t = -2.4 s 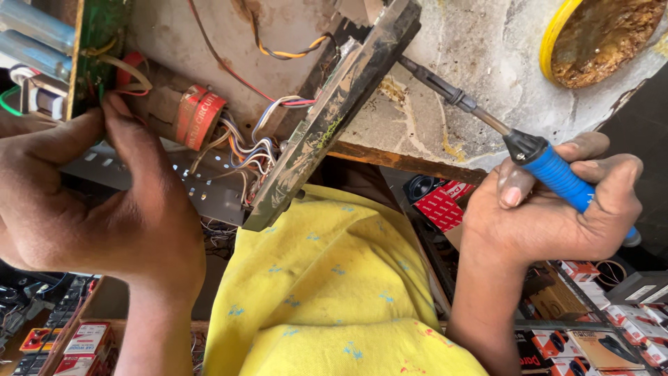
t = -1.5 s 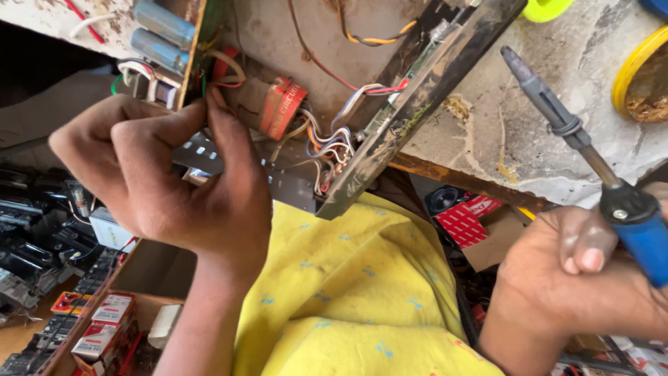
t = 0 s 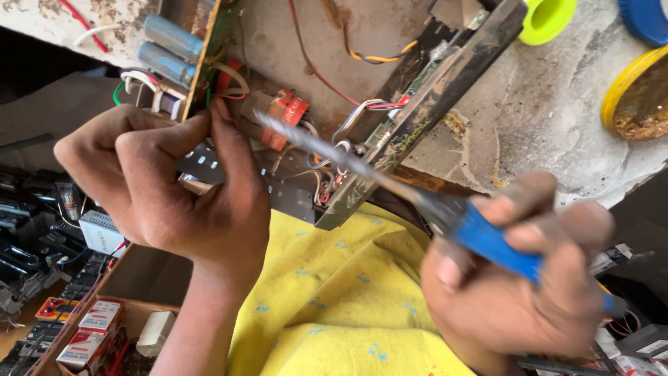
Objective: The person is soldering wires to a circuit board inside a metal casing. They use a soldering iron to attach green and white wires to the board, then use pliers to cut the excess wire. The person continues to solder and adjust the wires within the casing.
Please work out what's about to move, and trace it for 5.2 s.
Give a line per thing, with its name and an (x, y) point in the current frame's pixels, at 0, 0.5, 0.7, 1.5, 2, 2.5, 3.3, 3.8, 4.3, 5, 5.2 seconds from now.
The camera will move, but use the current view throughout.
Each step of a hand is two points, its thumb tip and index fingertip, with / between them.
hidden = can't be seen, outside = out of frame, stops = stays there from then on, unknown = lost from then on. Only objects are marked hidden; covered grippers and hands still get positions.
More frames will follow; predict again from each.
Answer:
blue soldering iron: (449, 214) (392, 177) (387, 175) (396, 167) (437, 183) (533, 310) (434, 177) (434, 195) (418, 201) (406, 216) (406, 216)
green wire: (208, 98) (212, 99) (213, 99) (212, 99) (211, 98) (207, 96) (159, 112) (173, 99) (190, 107) (160, 88) (160, 88)
white wire bundle with connector: (143, 81) (143, 81) (143, 81) (143, 81) (143, 81) (143, 81) (143, 81) (143, 81) (143, 81) (143, 81) (158, 76)
left hand: (209, 124)/(202, 148) (213, 126)/(202, 143) (213, 121)/(203, 142) (213, 120)/(203, 142) (212, 123)/(204, 140) (211, 120)/(198, 143) (103, 141)/(76, 130) (114, 74)/(93, 57) (157, 87)/(147, 73) (106, 85)/(95, 72) (167, 104)/(147, 58)
right hand: (586, 264)/(530, 263) (505, 208)/(461, 212) (502, 205)/(459, 208) (515, 180)/(469, 195) (581, 217)/(518, 216) (598, 338)/(583, 319) (470, 182)/(467, 178) (473, 201)/(479, 198) (459, 197)/(459, 189) (261, 175)/(268, 160) (121, 138)/(129, 84)

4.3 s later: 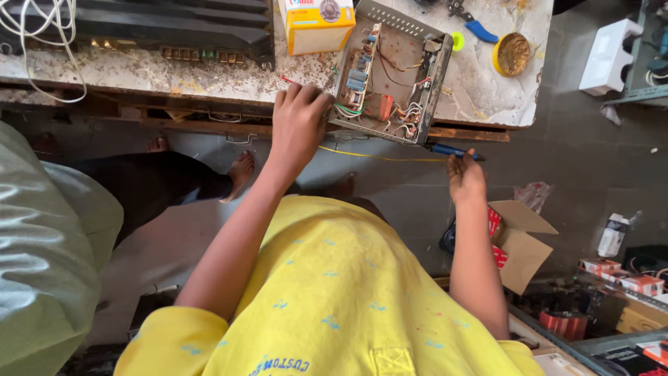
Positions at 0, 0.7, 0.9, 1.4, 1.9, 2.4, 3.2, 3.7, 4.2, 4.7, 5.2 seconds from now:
green wire: (345, 111) (330, 109) (330, 109) (318, 157) (308, 130) (314, 113) (328, 105) (335, 106) (336, 107) (333, 105) (322, 114)
white wire bundle with connector: (324, 107) (324, 107) (315, 116) (315, 119) (313, 116) (316, 114) (337, 114) (338, 114) (339, 114) hidden hidden
left hand: (329, 109)/(330, 100) (289, 130)/(290, 121) (309, 138)/(300, 118) (302, 144)/(303, 134) (316, 130)/(308, 127) (316, 121)/(311, 110) (319, 106)/(314, 99) (321, 104)/(324, 95) (321, 117)/(327, 99) (320, 121)/(326, 101) (315, 132)/(310, 118)
right hand: (468, 137)/(465, 134) (369, 152)/(368, 146) (310, 142)/(310, 117) (309, 163)/(326, 168) (322, 137)/(328, 129) (334, 119)/(337, 112) (352, 124)/(345, 116) (352, 122)/(346, 113) (344, 128)/(344, 114) (329, 127)/(338, 103) (331, 127)/(343, 114)

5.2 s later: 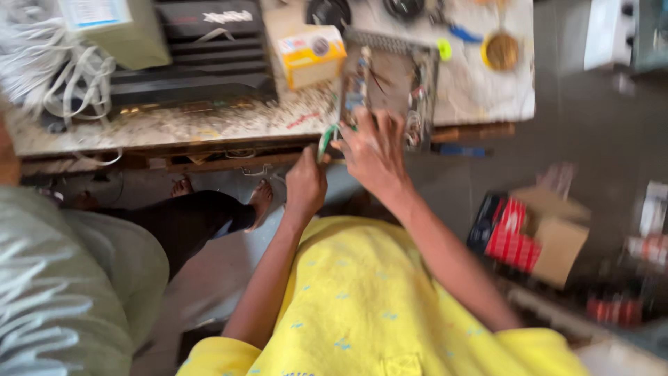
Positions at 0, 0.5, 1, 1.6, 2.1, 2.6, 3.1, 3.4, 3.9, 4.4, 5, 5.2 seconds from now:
green wire: (328, 136) (327, 121) (336, 127) (341, 130) (355, 135) (358, 132) (355, 137) (366, 127) (387, 102) (376, 99) (381, 110) (375, 115)
white wire bundle with connector: hidden hidden hidden hidden (348, 134) (337, 152) (327, 169) (327, 169) hidden hidden hidden hidden
blue-handled cutting pliers: (449, 26) (449, 26) (449, 26) (449, 26) (449, 26) (449, 26) (449, 26) (449, 26) (469, 11) outside (410, 127) (397, 122)
left hand: (324, 153)/(317, 140) (324, 125)/(316, 130) (327, 123)/(331, 129) (335, 125)/(330, 134) (334, 126)/(328, 137) (330, 127)/(323, 137) (323, 131)/(316, 141) (320, 132)/(316, 118) (384, 111)/(381, 104) (378, 105)/(371, 107) (380, 114)/(379, 115) (376, 120)/(374, 120)
right hand: (338, 146)/(348, 133) (332, 118)/(339, 107) (340, 142)/(347, 125) (345, 149)/(353, 129) (379, 153)/(376, 139) (387, 114)/(389, 107) (379, 104)/(385, 98) (378, 99)/(382, 94) (442, 26)/(445, 13) outside (417, 137)/(416, 112) (411, 146)/(400, 113)

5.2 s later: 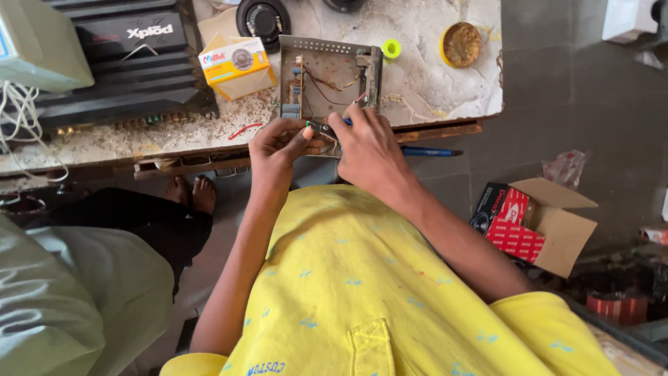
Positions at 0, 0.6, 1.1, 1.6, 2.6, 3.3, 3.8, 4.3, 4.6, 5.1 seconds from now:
green wire: (308, 124) (317, 127) (297, 134) (308, 119) (314, 109) (313, 109) (312, 98) (295, 130) (294, 133) (276, 145)
blue-handled cutting pliers: (334, 131) (334, 142) (337, 128) (407, 96) (410, 80) stops
yellow tin of flux: (460, 45) (460, 45) (460, 45) (460, 45) (336, 95) (416, 48) (444, 48) stops
left hand: (308, 130)/(309, 129) (318, 137)/(312, 136) (321, 129)/(293, 140) (310, 127)/(308, 124) (316, 118)/(309, 118) (313, 117)/(307, 116) (305, 109)/(303, 105) (303, 107)/(296, 111) (303, 137)/(294, 139) (308, 100)/(305, 99)
right hand: (351, 154)/(336, 121) (352, 162)/(334, 124) (350, 147)/(353, 110) (401, 117)/(401, 89) (336, 124)/(349, 70) (392, 78)/(437, 27) (392, 68)/(402, 57) (318, 76)/(317, 68) (321, 77)/(321, 71) (321, 71)/(324, 55)

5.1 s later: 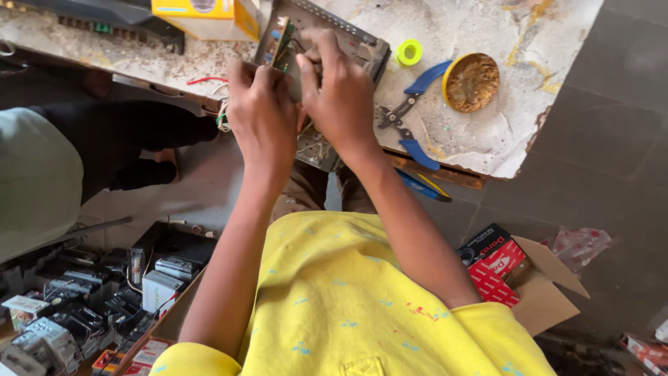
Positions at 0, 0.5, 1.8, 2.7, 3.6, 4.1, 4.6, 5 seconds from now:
blue soldering iron: (417, 186) (417, 186) (417, 186) (417, 186) (417, 186) (417, 186) (410, 186) (503, 201)
green wire: (222, 120) hidden (290, 81) (294, 82) (296, 88) (291, 90) (277, 82) (265, 105)
left hand: (280, 81)/(278, 78) (282, 93)/(279, 86) (287, 91)/(281, 89) (293, 91)/(285, 90) (284, 94)/(287, 86) (287, 98)/(283, 93) (272, 102)/(267, 94) (275, 97)/(269, 92)
right hand: (302, 53)/(310, 35) (331, 54)/(342, 37) (300, 68)/(320, 33) (303, 74)/(322, 41) (304, 77)/(319, 45) (389, 185)/(394, 187) (414, 180)/(418, 177) (535, 216)/(539, 215)

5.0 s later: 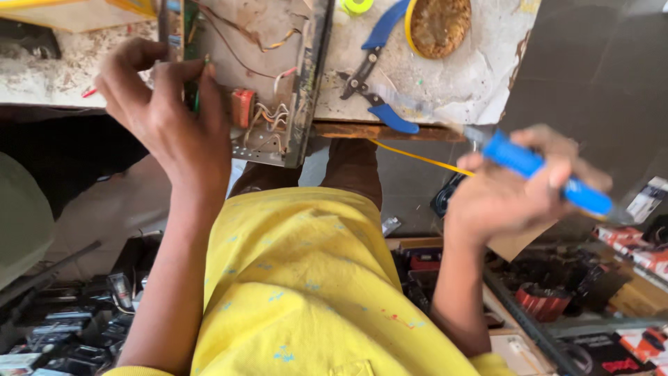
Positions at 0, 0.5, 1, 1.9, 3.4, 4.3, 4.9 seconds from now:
blue soldering iron: (501, 149) (457, 93) (455, 90) (494, 95) (463, 87) (434, 166) (465, 148)
green wire: (198, 96) (200, 63) (203, 58) (178, 110) (171, 107) (233, 53) (191, 109)
left hand: (207, 83)/(197, 78) (207, 74)/(197, 73) (205, 73)/(197, 71) (174, 113)/(166, 118) (249, 75)/(227, 47) (234, 64)/(222, 50) (221, 83)/(200, 70)
right hand: (545, 165)/(544, 159) (509, 102)/(515, 104) (506, 100)/(509, 101) (573, 112)/(528, 99) (530, 103)/(495, 95) (518, 210)/(509, 175) (539, 175)/(553, 148)

